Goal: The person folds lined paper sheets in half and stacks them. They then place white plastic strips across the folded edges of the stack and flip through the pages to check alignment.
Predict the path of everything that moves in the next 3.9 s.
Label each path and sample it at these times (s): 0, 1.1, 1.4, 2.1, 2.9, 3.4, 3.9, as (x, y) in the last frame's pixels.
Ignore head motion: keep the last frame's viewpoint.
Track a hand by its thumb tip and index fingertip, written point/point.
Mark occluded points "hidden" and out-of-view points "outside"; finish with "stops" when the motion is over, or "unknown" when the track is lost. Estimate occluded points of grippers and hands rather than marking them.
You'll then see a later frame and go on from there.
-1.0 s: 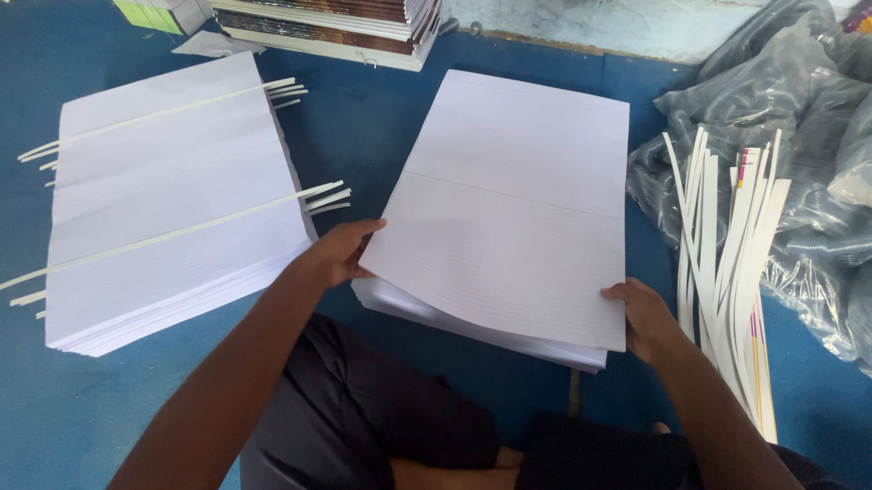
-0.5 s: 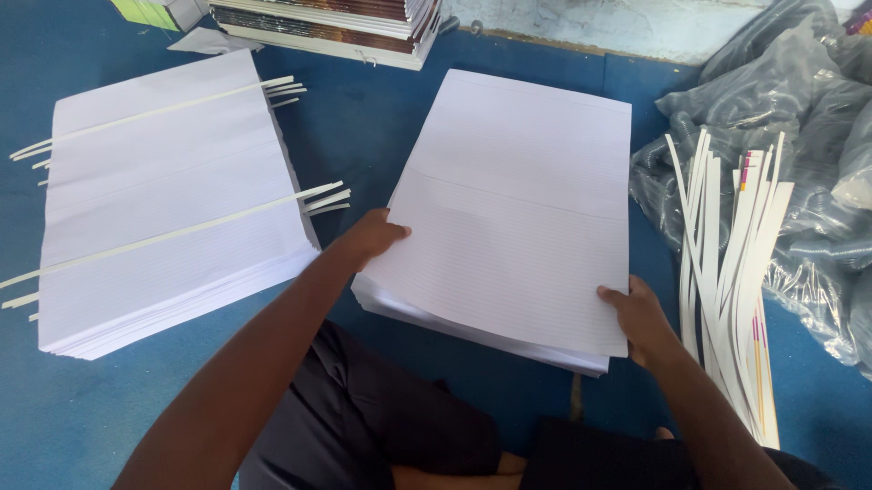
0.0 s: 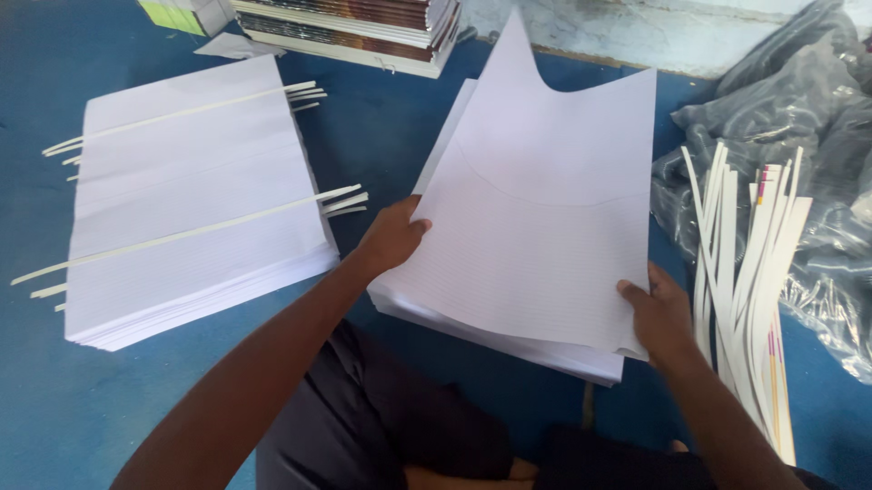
bunch of white lined paper sheets: (540, 207) outside outside outside outside outside outside
left hand: (425, 219)/(420, 200) outside outside outside outside outside outside
right hand: (622, 283)/(632, 264) (233, 272)/(226, 235) (111, 341)/(100, 302) outside outside/(84, 475) outside/(130, 450) (96, 376)/(105, 343)

